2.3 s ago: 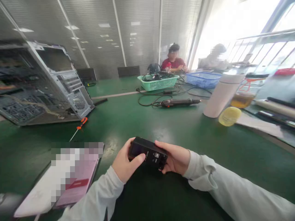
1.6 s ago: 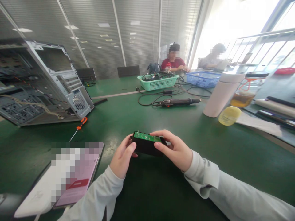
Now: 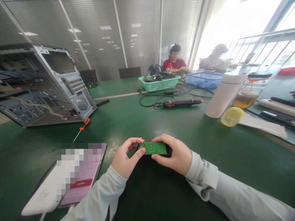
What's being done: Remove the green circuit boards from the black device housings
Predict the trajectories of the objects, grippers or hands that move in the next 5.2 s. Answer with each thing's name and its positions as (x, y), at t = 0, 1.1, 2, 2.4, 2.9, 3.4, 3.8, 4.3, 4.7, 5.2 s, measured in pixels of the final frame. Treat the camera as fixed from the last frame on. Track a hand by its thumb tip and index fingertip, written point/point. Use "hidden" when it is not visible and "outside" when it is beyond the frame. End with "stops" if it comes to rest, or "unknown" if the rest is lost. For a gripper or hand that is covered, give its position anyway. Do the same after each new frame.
black device housing: (155, 150) (162, 154) (156, 155) (161, 139) (159, 137) (158, 137) (194, 132) (221, 139) (279, 154) (279, 154)
green circuit board with display: (153, 148) (148, 155) (130, 141) (129, 141) (129, 140) (130, 140) (130, 141) (130, 141) (130, 141) (140, 149)
left hand: (144, 148)/(142, 144) (153, 162)/(151, 146) (124, 135)/(134, 137) (125, 139)/(136, 138) (124, 139)/(136, 138) (132, 139)/(137, 138) (133, 141)/(137, 139) (133, 140)/(137, 139) (133, 139)/(137, 139) (145, 150)/(147, 148)
right hand: (153, 155)/(153, 144) (153, 160)/(152, 150) (156, 145)/(155, 141) (165, 131)/(157, 141) (164, 134)/(151, 145) (160, 132)/(155, 143) (194, 136)/(198, 127) unknown

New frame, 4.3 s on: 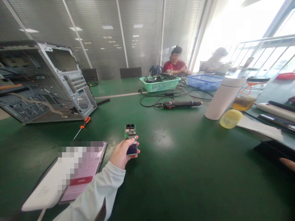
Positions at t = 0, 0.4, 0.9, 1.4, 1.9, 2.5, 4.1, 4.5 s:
black device housing: (220, 139) (275, 153) stops
green circuit board with display: (131, 139) (131, 140) (141, 148) (148, 151) (148, 145) (149, 147) hidden hidden
left hand: (134, 139)/(138, 138) (134, 138)/(138, 138) (146, 149)/(147, 147) (141, 142)/(149, 145) (136, 138)/(142, 138) (142, 148)/(143, 134) (140, 148)/(144, 138) (140, 147)/(144, 139)

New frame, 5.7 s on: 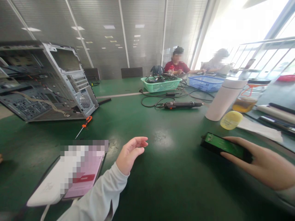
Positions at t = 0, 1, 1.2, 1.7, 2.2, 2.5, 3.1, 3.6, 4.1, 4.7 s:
black device housing: (226, 148) (161, 147) (161, 148) (160, 149) (159, 148) (158, 148) (159, 148) (159, 149) (157, 150) (159, 146)
green circuit board with display: (225, 145) (170, 154) (159, 155) (157, 151) (156, 147) (155, 144) (155, 141) (157, 150) (156, 149) (155, 147)
left hand: (143, 148)/(147, 140) (147, 149)/(149, 137) (150, 155)/(148, 138) (150, 159)/(148, 137) (149, 158)/(148, 138) (147, 157)/(148, 138) (149, 157)/(148, 137) (148, 150)/(147, 137) (139, 137)/(145, 138) (149, 147)/(145, 143)
right hand: (216, 152)/(215, 138) (158, 139)/(161, 145) (158, 139)/(155, 147) (157, 140)/(158, 146) (157, 142)/(161, 146) (156, 151)/(159, 147) (157, 145)/(161, 146) (159, 142)/(155, 164) (156, 145)/(158, 146) (156, 156)/(157, 139)

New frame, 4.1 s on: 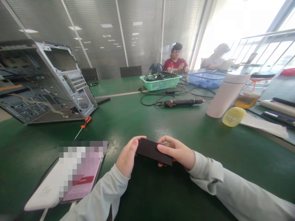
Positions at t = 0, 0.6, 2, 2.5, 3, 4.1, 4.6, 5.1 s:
black device housing: (154, 152) (157, 148) (163, 154) (160, 160) (165, 136) (161, 137) (172, 143) hidden
green circuit board with display: (156, 149) (155, 147) (153, 156) (137, 138) stops
left hand: (137, 137)/(145, 138) (148, 147)/(145, 143) (155, 159)/(153, 158) (130, 134)/(137, 140) (129, 133)/(143, 140) (133, 137)/(142, 138) (133, 137)/(141, 138) (134, 136)/(143, 140)
right hand: (156, 145)/(158, 145) (155, 157)/(157, 139) (154, 158)/(155, 155) (157, 144)/(155, 144) (169, 127)/(161, 137) (164, 144)/(164, 134) (175, 147)/(174, 137) unknown

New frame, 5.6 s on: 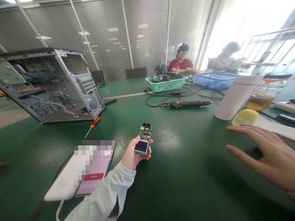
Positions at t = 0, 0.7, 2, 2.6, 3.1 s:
green circuit board with display: (143, 139) (147, 144) (161, 155) (166, 152) (166, 153)
left hand: (140, 136)/(151, 142) (151, 143)/(153, 143) (159, 160)/(161, 145) (157, 157)/(155, 135) (158, 158)/(157, 137)
right hand: (221, 147)/(219, 128) (171, 142)/(167, 136) (163, 150)/(158, 148) (168, 144)/(164, 159) (169, 144)/(161, 156)

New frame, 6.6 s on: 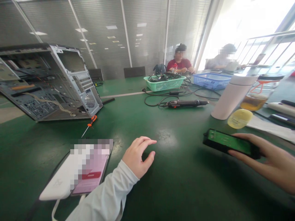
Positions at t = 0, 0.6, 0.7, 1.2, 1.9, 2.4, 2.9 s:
green circuit board with display: hidden (160, 142) (161, 141) (161, 142) (155, 150) (157, 143) (157, 141)
left hand: (151, 152)/(156, 143) (153, 155)/(150, 135) (154, 156)/(151, 136) (159, 159)/(148, 144) (144, 137)/(142, 151) (146, 135)/(146, 148) (146, 135)/(145, 148)

